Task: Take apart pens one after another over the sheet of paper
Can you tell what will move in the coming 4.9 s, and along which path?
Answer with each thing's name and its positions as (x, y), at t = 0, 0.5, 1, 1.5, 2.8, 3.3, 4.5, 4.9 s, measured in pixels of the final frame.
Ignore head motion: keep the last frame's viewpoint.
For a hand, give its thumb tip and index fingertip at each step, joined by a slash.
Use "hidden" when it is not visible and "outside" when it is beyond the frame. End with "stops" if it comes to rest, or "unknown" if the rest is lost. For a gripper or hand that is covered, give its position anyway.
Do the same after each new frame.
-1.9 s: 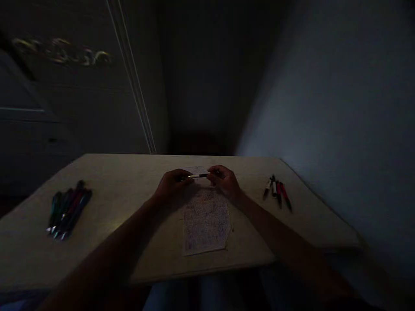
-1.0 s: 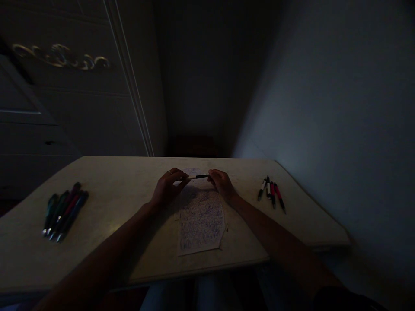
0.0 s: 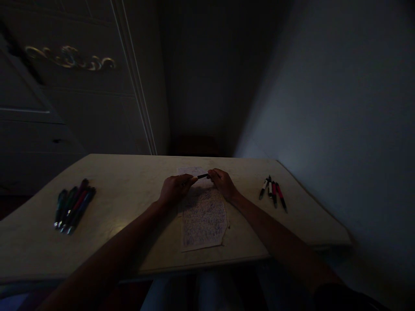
left hand: (195, 179)/(195, 181) (192, 180)/(193, 178) (197, 180)/(196, 180) (197, 179)/(195, 181) (194, 176)/(189, 177) (189, 170)/(188, 172) (183, 165)/(180, 166) (186, 166)/(183, 166)
right hand: (209, 170)/(208, 179) (204, 182)/(200, 180) (211, 179)/(206, 182) (209, 178)/(208, 178) (209, 176)/(210, 177) (209, 177)/(209, 178) (224, 175)/(219, 173) (218, 167)/(215, 165)

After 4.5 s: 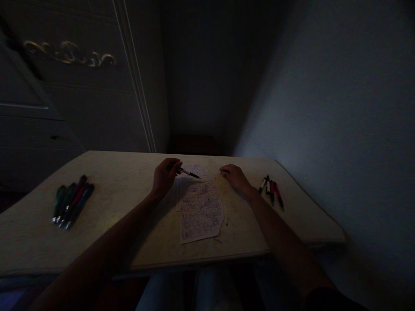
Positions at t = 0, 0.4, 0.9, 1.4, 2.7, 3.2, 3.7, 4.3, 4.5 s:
white pen barrel with black end: (184, 171) (186, 171) (194, 175) (193, 175) (194, 178) (195, 175) (195, 172) stops
black pen grip section: (195, 175) (197, 175) (205, 178) (206, 178) (209, 178) (210, 176) stops
left hand: (182, 163)/(179, 163) (185, 164)/(182, 164) (197, 178)/(194, 172) (194, 176)/(196, 175) (193, 171)/(185, 185) (195, 174)/(192, 176) (195, 176)/(190, 162) (189, 169)/(184, 183) (191, 172)/(189, 173)
right hand: (222, 173)/(218, 171) (216, 166)/(214, 163) (204, 181)/(198, 177) (205, 179)/(200, 182) (204, 181)/(203, 178) (205, 179)/(204, 179) (207, 174)/(203, 176) stops

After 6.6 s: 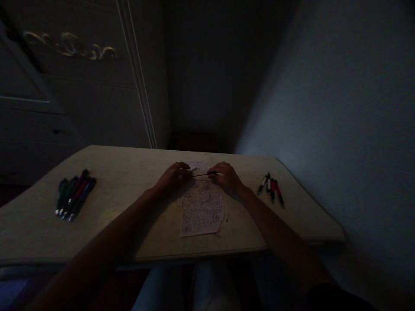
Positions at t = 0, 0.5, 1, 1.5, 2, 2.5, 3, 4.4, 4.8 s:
black pen grip section: (212, 173) (214, 174) (218, 173) (216, 173) (230, 163) (232, 165) stops
thin ink refill: (202, 175) (202, 174) (199, 173) (195, 169) (197, 174) stops
left hand: (191, 177)/(193, 178) (189, 174)/(191, 175) (187, 171)/(189, 173) (183, 166)/(186, 168) (188, 173)/(190, 174) (188, 172)/(190, 173) (188, 170)/(189, 172) (168, 169)/(169, 171) (167, 169)/(168, 171)
right hand: (207, 176)/(207, 174) (210, 177)/(208, 175) (216, 174)/(212, 172) (213, 175)/(211, 172) (221, 161)/(223, 163) (226, 165)/(227, 169) (232, 153)/(230, 164) (236, 160)/(236, 175) (240, 154)/(233, 169)

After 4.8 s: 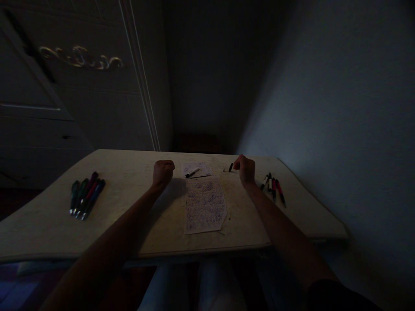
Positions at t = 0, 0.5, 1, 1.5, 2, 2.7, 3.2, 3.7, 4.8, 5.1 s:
thin ink refill: (200, 176) (200, 176) (202, 176) (202, 176) (202, 177) (201, 181) (205, 177) (206, 172) (202, 173) (200, 167)
left hand: (172, 170)/(172, 172) (182, 176)/(185, 180) (195, 180)/(196, 179) (195, 178)/(195, 178) (196, 178)/(196, 179) (196, 179)/(199, 176) (198, 175)/(197, 171) (200, 174)/(195, 171) (194, 173)/(196, 175) (187, 168)/(191, 169)
right hand: (241, 155)/(234, 169) (211, 174)/(208, 166) (209, 179)/(207, 177) (208, 179)/(206, 178) (208, 179)/(205, 176) (208, 181)/(207, 180) (212, 174)/(210, 175) (213, 171)/(212, 174) (210, 172)/(210, 166) (209, 179)/(211, 178)

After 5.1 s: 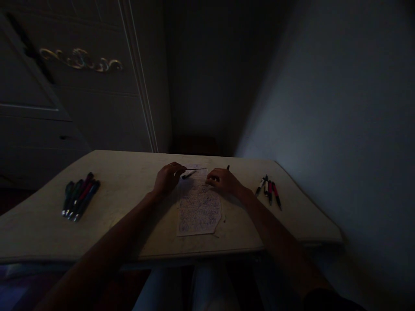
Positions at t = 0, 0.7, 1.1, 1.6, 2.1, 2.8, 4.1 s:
thin ink refill: (196, 169) (195, 172) (197, 173) (199, 174) (199, 174) (199, 174) (199, 178)

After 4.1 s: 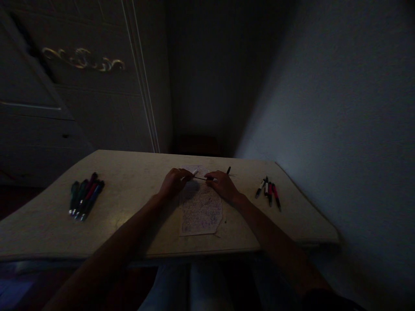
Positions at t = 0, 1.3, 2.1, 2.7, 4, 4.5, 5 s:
thin ink refill: (201, 179) (210, 165) (206, 170) (204, 174) (203, 179) (207, 176) (200, 173)
left hand: (189, 177)/(193, 179) (189, 174)/(190, 175) (188, 174)/(191, 173) (191, 176)/(194, 176) (195, 181)/(199, 175) (192, 176)/(197, 171) (187, 173)/(190, 170)
right hand: (206, 182)/(203, 178) (216, 168)/(214, 168) (220, 167)/(217, 169) (215, 172)/(213, 172) (209, 177)/(207, 173) (215, 169)/(215, 161) (229, 169)/(228, 170)

